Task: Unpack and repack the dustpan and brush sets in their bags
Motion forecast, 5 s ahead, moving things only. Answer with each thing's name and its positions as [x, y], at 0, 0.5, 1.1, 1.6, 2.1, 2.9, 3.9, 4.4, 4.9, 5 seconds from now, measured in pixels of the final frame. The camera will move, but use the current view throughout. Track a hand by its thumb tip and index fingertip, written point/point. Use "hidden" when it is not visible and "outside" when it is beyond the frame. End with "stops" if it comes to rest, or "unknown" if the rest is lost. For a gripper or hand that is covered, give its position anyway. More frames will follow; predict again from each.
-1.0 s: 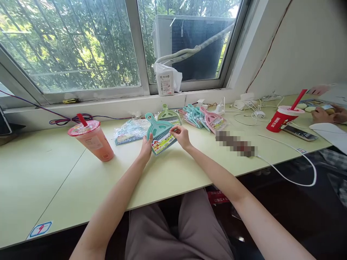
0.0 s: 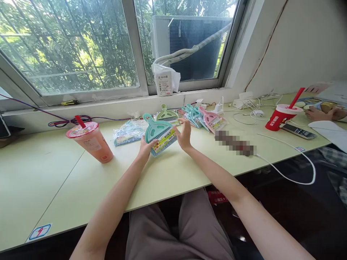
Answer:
teal dustpan and brush set: [159, 134] [156, 133] [166, 126] [167, 124] [166, 128] [161, 137] [158, 137] [160, 131] stops
yellow printed label card: [164, 140] [162, 137] [170, 129] [171, 127] [170, 130] [166, 137] [165, 137] [165, 133] stops
clear plastic bag: [132, 130] [132, 130] [132, 130] [131, 130] [133, 131] [135, 132] [138, 127] [148, 114] [152, 110] [152, 111]
left hand: [159, 139]/[150, 135] [154, 137]/[146, 133] [143, 141]/[146, 134] [132, 138]/[139, 142] [130, 138]/[136, 141] [137, 143]/[143, 139] [139, 136]/[141, 127] [145, 137]/[148, 130] [140, 128]/[138, 124] [148, 131]/[149, 128]
right hand: [175, 126]/[177, 121] [162, 138]/[162, 137] [173, 131]/[173, 130] [173, 129]/[175, 128] [173, 132]/[173, 131] [167, 138]/[169, 137] [167, 138]/[167, 137] [167, 135]/[168, 134] stops

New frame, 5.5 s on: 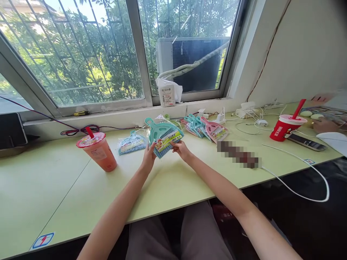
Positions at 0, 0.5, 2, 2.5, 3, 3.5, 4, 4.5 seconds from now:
teal dustpan and brush set: [163, 136] [162, 138] [163, 137] [149, 137] [159, 145] [159, 145] [161, 143] [168, 135]
yellow printed label card: [169, 140] [168, 143] [167, 142] [154, 138] [162, 147] [162, 148] [163, 148] [169, 140]
clear plastic bag: [162, 129] [162, 132] [166, 135] [152, 138] [159, 145] [159, 145] [161, 144] [168, 136]
left hand: [157, 143]/[157, 140] [161, 146]/[157, 141] [165, 148]/[162, 142] [148, 145]/[147, 142] [154, 151]/[154, 151] [158, 156]/[157, 152] [158, 158]/[158, 149] [166, 154]/[153, 138]
right hand: [169, 143]/[170, 143] [172, 137]/[172, 140] [171, 141]/[173, 138] [176, 136]/[173, 134] [172, 142]/[172, 142] [172, 142]/[171, 142] [172, 144]/[172, 138] [178, 140]/[179, 138]

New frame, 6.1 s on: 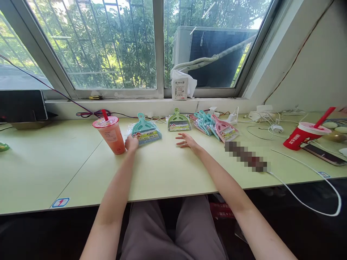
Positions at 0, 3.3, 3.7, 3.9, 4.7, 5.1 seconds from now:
yellow printed label card: [146, 136] [139, 133] stops
green dustpan: [178, 121] [178, 121] [178, 121] [178, 118] [174, 129] [170, 125]
green brush with gray bristles: [178, 123] [178, 123] [178, 123] [178, 120] [175, 132] [172, 127]
yellow printed label card: [179, 127] [179, 127] [179, 127] [180, 125] [176, 139] [174, 134]
clear plastic bag: [178, 123] [178, 123] [178, 123] [178, 121] [173, 133] [170, 128]
left hand: [135, 138]/[133, 137] [169, 146]/[175, 146] [167, 144]/[172, 143] [167, 142]/[169, 140] [165, 137]/[162, 134] [165, 136]/[162, 131]
right hand: [182, 133]/[177, 134] [193, 144]/[192, 141] [173, 133]/[170, 125] [172, 132]/[170, 131] [167, 148]/[168, 150] [180, 133]/[179, 137]

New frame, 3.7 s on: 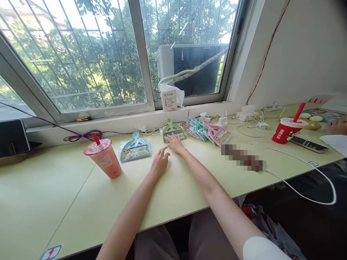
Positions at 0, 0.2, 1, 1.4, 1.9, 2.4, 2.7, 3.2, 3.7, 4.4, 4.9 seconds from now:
green dustpan: [172, 131] [172, 131] [169, 144] [165, 140] [168, 142] [167, 147] [167, 148] [172, 153] [183, 135] [180, 138] [174, 142]
green brush with gray bristles: [173, 132] [173, 133] [170, 146] [167, 142] [170, 143] [169, 148] [170, 149] [176, 152] [186, 136] [183, 139] [177, 143]
yellow printed label card: [177, 136] [175, 136] [174, 153] [171, 148] [175, 148] [175, 152] [176, 152] [183, 152] [191, 138] [189, 140] [183, 145]
clear plastic bag: [173, 132] [173, 132] [171, 146] [167, 142] [170, 144] [165, 148] [162, 148] [157, 153] [141, 141] [147, 149] [147, 149]
left hand: [166, 158]/[170, 156] [166, 156]/[167, 153] [163, 151]/[159, 149] [162, 150]/[158, 145] [160, 146]/[161, 147] unknown
right hand: [169, 145]/[166, 137] [168, 144]/[166, 143] [166, 163]/[167, 164] [177, 145]/[177, 149] [179, 147]/[180, 147] [178, 147]/[180, 145] [179, 147]/[179, 144] [184, 148]/[182, 146] [194, 137]/[196, 138] [192, 139]/[193, 139] [186, 142]/[187, 142]

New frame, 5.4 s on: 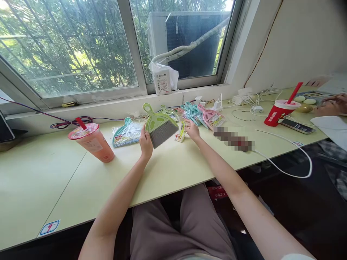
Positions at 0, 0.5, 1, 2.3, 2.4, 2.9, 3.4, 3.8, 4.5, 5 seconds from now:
green dustpan: [159, 126] [163, 125] [169, 128] [165, 152] [166, 154] [160, 139] [165, 136] [172, 142] [170, 144] [164, 135]
green brush with gray bristles: [161, 129] [165, 129] [171, 127] [195, 136] [196, 138] [189, 143] [171, 143] [173, 144] [171, 146] [167, 138]
yellow printed label card: [181, 132] [190, 135] [189, 137] [189, 137] [189, 137] hidden hidden hidden hidden [188, 136]
left hand: [148, 130]/[147, 123] [152, 133]/[151, 124] [163, 140]/[164, 131] [154, 138]/[152, 144] [157, 139]/[152, 144] [150, 132]/[150, 133] [165, 135]/[163, 130] [168, 137]/[167, 131] [167, 137]/[165, 133] [161, 135]/[158, 132]
right hand: [185, 128]/[184, 122] [192, 126]/[190, 128] [168, 130]/[171, 129] [192, 127]/[196, 127] [192, 129]/[195, 128] [182, 134]/[186, 135] [169, 132]/[170, 132] [171, 131]/[170, 125] [168, 134]/[171, 132] [186, 134]/[185, 129]

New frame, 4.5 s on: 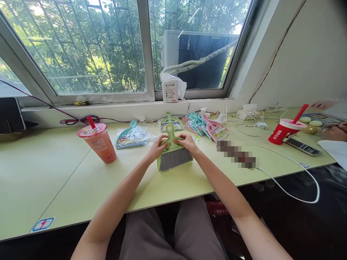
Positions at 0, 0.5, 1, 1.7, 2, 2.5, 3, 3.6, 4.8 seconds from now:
green dustpan: [173, 151] [168, 141] [162, 139] [165, 136] [163, 135] [164, 136] [174, 130] [178, 135] [176, 129]
green brush with gray bristles: [174, 153] [170, 144] [164, 142] [168, 139] [167, 137] [167, 138] [176, 132] [180, 136] [179, 131]
yellow printed label card: hidden [192, 145] [186, 147] [172, 144] [169, 140] [168, 141] [178, 133] [181, 136] [180, 133]
clear plastic bag: [140, 135] [140, 135] [140, 135] [140, 135] [140, 135] [140, 135] [139, 136] [156, 148] [149, 132]
left hand: [172, 143]/[170, 139] [165, 141]/[162, 138] [160, 139]/[155, 136] [170, 144]/[161, 137] [167, 143]/[158, 136] [167, 143]/[158, 137] [154, 147]/[158, 147] [169, 150]/[167, 143] [145, 140]/[148, 140]
right hand: [172, 141]/[175, 139] [189, 142]/[189, 137] [185, 139]/[185, 137] [176, 139]/[174, 134] [175, 138]/[180, 130] [171, 142]/[173, 140] [182, 136]/[183, 134] [185, 138]/[185, 136] [185, 135]/[185, 132]

